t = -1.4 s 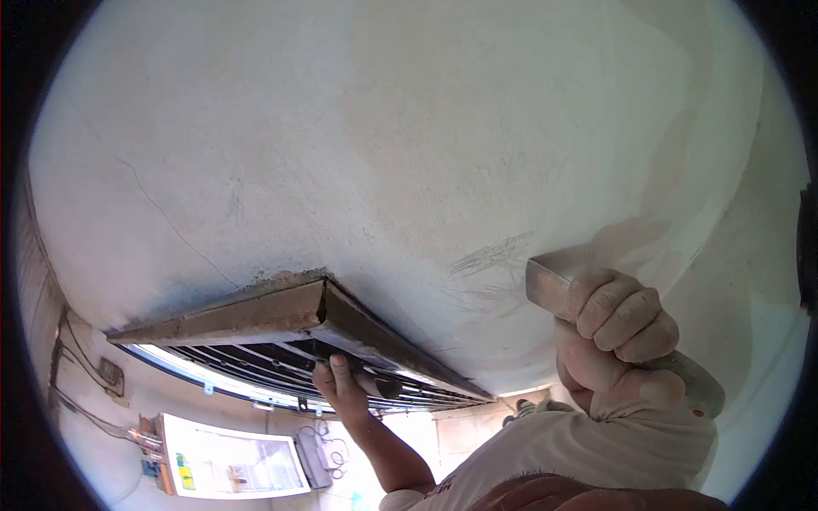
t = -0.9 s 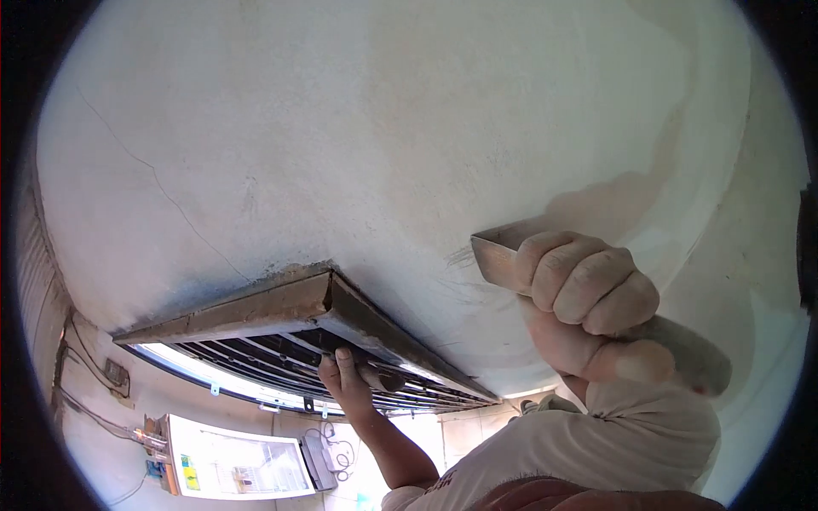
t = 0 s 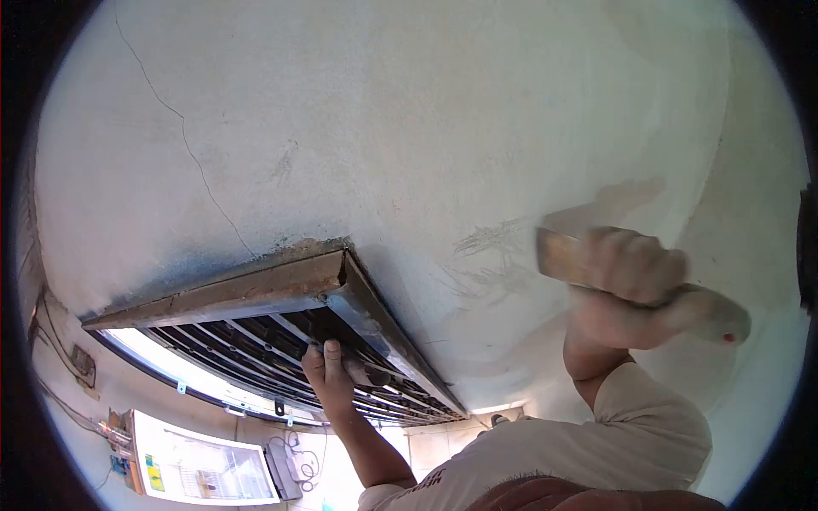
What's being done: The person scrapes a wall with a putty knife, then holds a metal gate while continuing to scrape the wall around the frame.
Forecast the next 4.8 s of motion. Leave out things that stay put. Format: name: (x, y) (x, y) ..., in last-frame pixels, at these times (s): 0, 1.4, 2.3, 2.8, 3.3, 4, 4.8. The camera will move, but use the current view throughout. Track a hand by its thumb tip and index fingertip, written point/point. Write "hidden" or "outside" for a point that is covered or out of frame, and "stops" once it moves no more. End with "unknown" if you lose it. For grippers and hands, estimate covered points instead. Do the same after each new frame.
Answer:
putty knife with gray-green handle: (639, 284) (579, 296) (563, 304) (627, 342) (608, 353) (594, 354) (591, 343)
right hand: (707, 303)/(645, 300) (579, 311)/(577, 322) (541, 312)/(558, 318) (594, 333)/(598, 338) (611, 361)/(585, 361) (579, 348)/(578, 348) (562, 333)/(554, 333)

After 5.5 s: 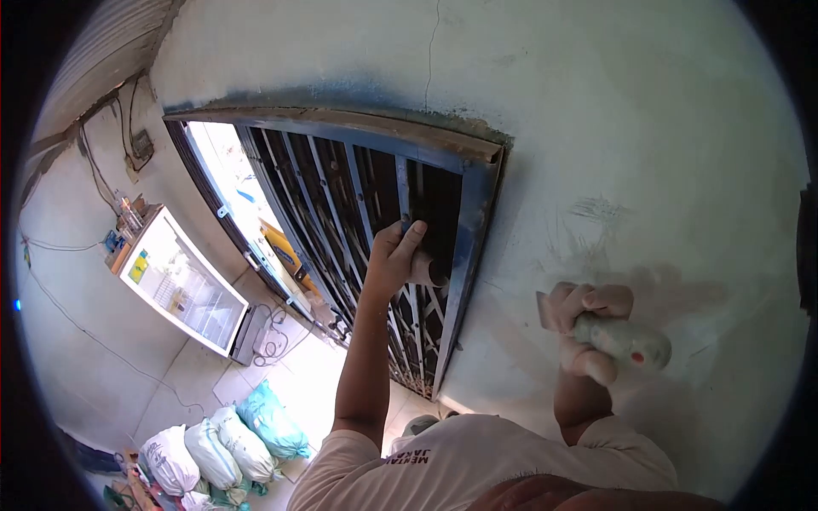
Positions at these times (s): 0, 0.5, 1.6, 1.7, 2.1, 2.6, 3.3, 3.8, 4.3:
putty knife with gray-green handle: (594, 328) (659, 385) (594, 415) (598, 332) (587, 315) (628, 354) (662, 301) (655, 345) (648, 294)
right hand: (607, 380)/(591, 301) (642, 454)/(682, 386) (574, 461)/(588, 429) (581, 325)/(590, 326) (560, 300)/(572, 290) (621, 342)/(619, 333) (669, 331)/(648, 301) (665, 382)/(647, 349) (655, 316)/(636, 300)

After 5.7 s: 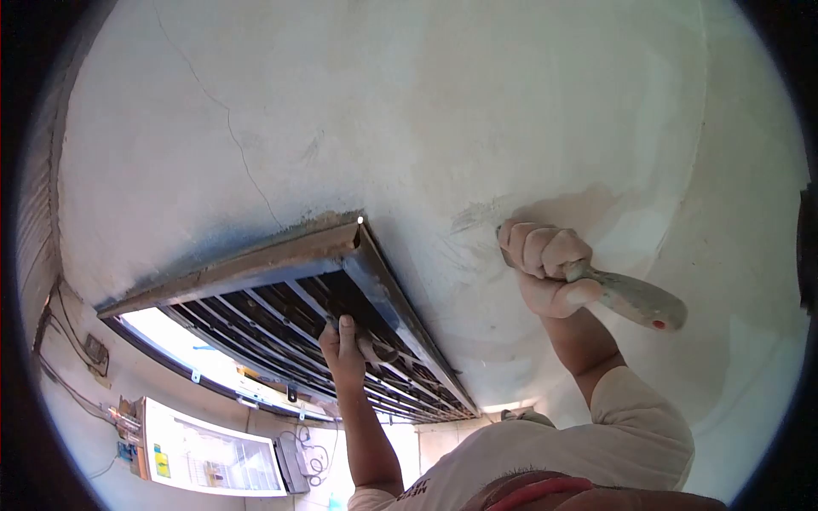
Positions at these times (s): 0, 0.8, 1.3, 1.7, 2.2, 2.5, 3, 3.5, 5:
putty knife with gray-green handle: (582, 272) (572, 281) (621, 340) (574, 281) (579, 275) (598, 314) (560, 286) (614, 368) (565, 292)
right hand: (605, 305)/(558, 277) (588, 291)/(548, 272) (559, 302)/(576, 322) (535, 274)/(535, 275) (571, 272)/(556, 268) (587, 320)/(584, 317) (579, 321)/(532, 276) (599, 391)/(623, 356) (598, 332)/(559, 297)

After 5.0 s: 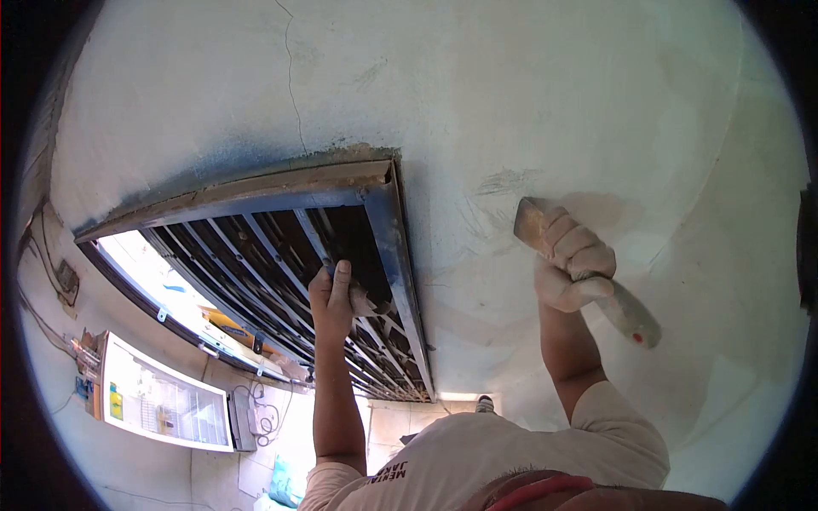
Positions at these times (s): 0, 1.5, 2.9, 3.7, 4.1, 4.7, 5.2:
putty knife with gray-green handle: (585, 266) (592, 270) (621, 277) (616, 294) (638, 268) (592, 256) (683, 299)
right hand: (614, 306)/(576, 273) (624, 296)/(586, 280) (650, 305)/(621, 291) (641, 296)/(609, 302) (659, 260)/(628, 274) (592, 232)/(568, 253) (693, 387)/(752, 265)

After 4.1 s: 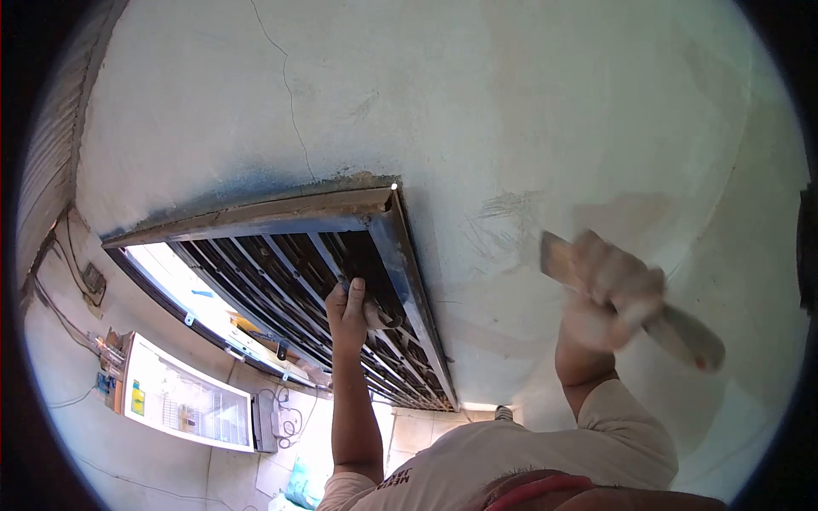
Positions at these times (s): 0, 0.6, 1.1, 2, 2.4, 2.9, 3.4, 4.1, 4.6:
putty knife with gray-green handle: (630, 296) (587, 280) (665, 338) (590, 288) (647, 345) (592, 298) (649, 339) (628, 349) (629, 352)
right hand: (652, 290)/(621, 302) (585, 257)/(565, 276) (671, 430)/(747, 306) (604, 287)/(598, 293) (688, 391)/(671, 378) (607, 291)/(596, 305) (687, 384)/(669, 368) (665, 395)/(652, 386) (669, 407)/(656, 392)

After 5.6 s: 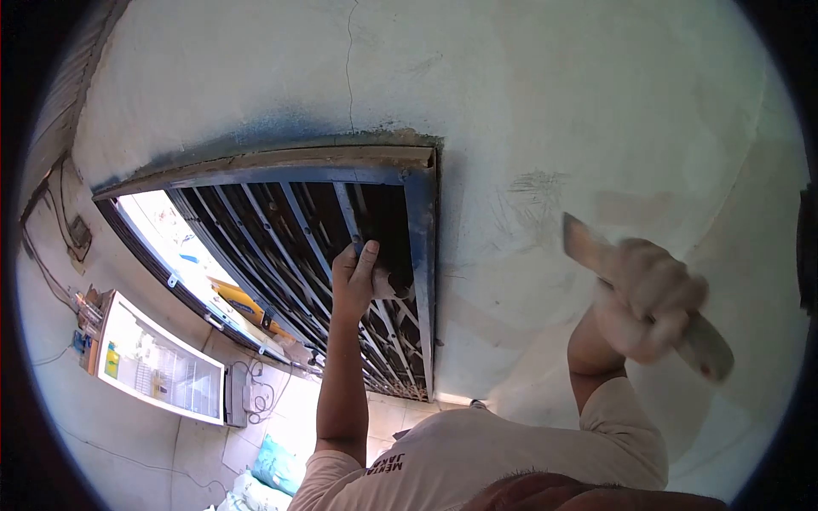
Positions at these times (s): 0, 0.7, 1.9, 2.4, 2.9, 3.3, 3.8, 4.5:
putty knife with gray-green handle: (647, 291) (655, 335) (589, 236) (595, 243) (601, 253) (650, 312) (621, 254) (619, 302)
right hand: (667, 318)/(658, 311) (683, 394)/(673, 374) (625, 235)/(601, 249) (618, 247)/(601, 253) (634, 304)/(614, 287) (691, 363)/(666, 338) (628, 245)/(617, 256) (622, 341)/(606, 298)

